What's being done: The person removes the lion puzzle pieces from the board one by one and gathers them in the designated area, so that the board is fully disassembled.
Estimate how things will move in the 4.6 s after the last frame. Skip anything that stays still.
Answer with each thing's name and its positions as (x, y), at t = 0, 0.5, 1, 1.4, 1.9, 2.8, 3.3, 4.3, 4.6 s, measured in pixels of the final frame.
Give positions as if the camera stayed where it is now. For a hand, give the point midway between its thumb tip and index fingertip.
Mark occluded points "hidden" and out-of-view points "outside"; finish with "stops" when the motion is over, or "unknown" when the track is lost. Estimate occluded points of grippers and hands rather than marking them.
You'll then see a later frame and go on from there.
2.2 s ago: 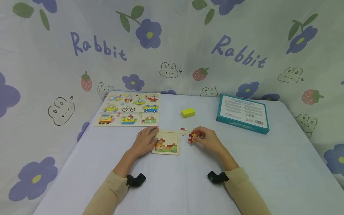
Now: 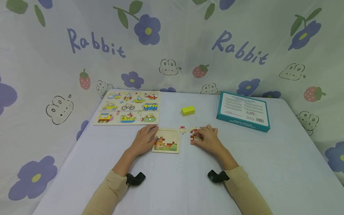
right hand: (190, 140) (189, 140) (186, 137) (175, 144) (169, 146) (159, 143) stops

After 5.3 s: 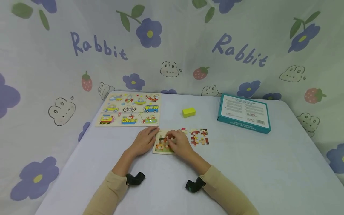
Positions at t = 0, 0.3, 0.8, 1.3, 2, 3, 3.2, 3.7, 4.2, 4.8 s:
orange and dark green puzzle piece: (163, 139) (171, 136) (183, 135) (185, 137) (184, 141) stops
right hand: (163, 139) (170, 135) (182, 133) (184, 136) (183, 138) (181, 141) (179, 142) (172, 149) stops

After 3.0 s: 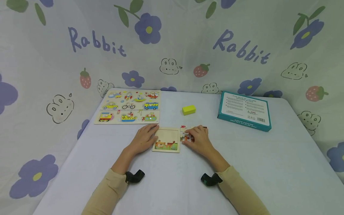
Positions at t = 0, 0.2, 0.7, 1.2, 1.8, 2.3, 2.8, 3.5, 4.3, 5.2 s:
green and red corner puzzle piece: (174, 146) (174, 146) (174, 146) (174, 146) (174, 147) (175, 146) (175, 147) (176, 144) (190, 144) (206, 147)
right hand: (181, 139) (179, 141) (172, 147) (171, 147) (171, 147) (171, 147) (172, 147) (174, 142) (187, 141) (204, 144)

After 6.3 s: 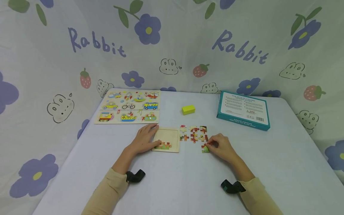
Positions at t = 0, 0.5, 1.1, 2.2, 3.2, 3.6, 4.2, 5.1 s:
right hand: (205, 147) (210, 141) (209, 138) (168, 142) (161, 148) stops

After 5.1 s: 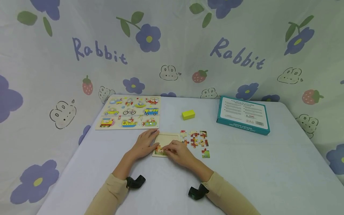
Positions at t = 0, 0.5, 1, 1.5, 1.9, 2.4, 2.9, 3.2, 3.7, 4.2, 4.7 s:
green and orange edge puzzle piece: (164, 152) (166, 153) (168, 151) (177, 148) (189, 144) (197, 144) (194, 152) stops
right hand: (160, 153) (161, 152) (164, 150) (175, 147) (188, 143) (196, 143) (193, 150) (193, 151) (194, 152) (194, 151) (192, 153)

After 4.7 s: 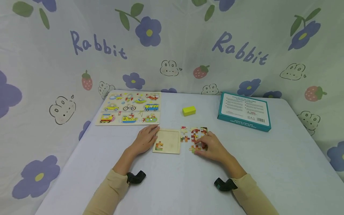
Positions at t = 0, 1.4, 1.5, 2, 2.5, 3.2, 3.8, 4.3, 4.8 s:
right hand: (192, 150) (192, 146) (191, 145) (179, 143) (164, 147) (159, 150) stops

